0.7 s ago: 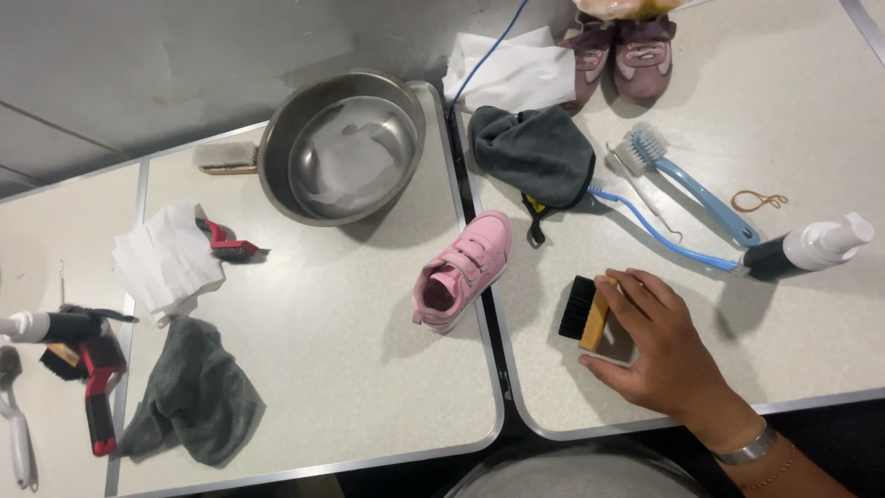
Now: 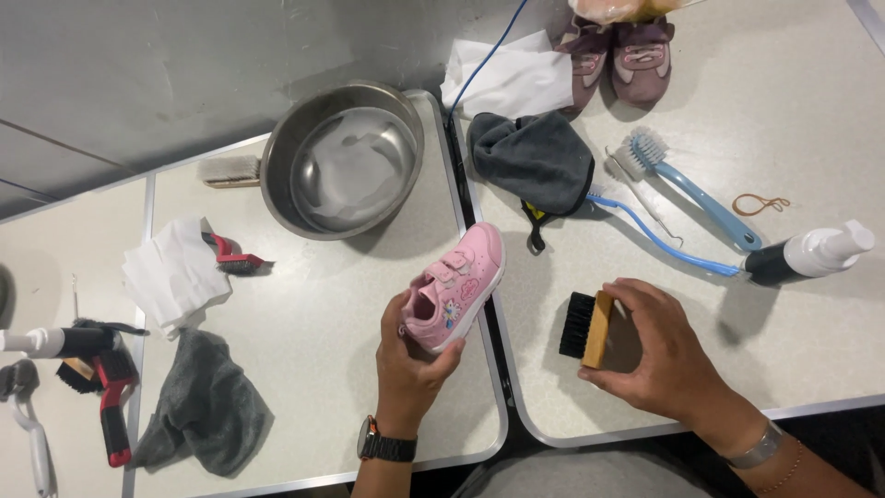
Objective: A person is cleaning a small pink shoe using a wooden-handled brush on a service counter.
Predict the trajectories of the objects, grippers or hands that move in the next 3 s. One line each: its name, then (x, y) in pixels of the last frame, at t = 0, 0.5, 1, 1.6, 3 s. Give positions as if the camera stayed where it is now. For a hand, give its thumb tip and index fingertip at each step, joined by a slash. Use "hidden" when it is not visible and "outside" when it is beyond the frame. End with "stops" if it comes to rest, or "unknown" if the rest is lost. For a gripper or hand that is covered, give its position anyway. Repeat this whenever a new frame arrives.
wooden brush with black bristles: (588, 328) (475, 307) (448, 338) (483, 267) (453, 352)
left hand: (461, 346)/(409, 290) (462, 352)/(416, 308) stops
right hand: (581, 377)/(602, 292) (467, 360)/(475, 275) (449, 370)/(450, 286) (467, 318)/(484, 238) (455, 387)/(450, 303)

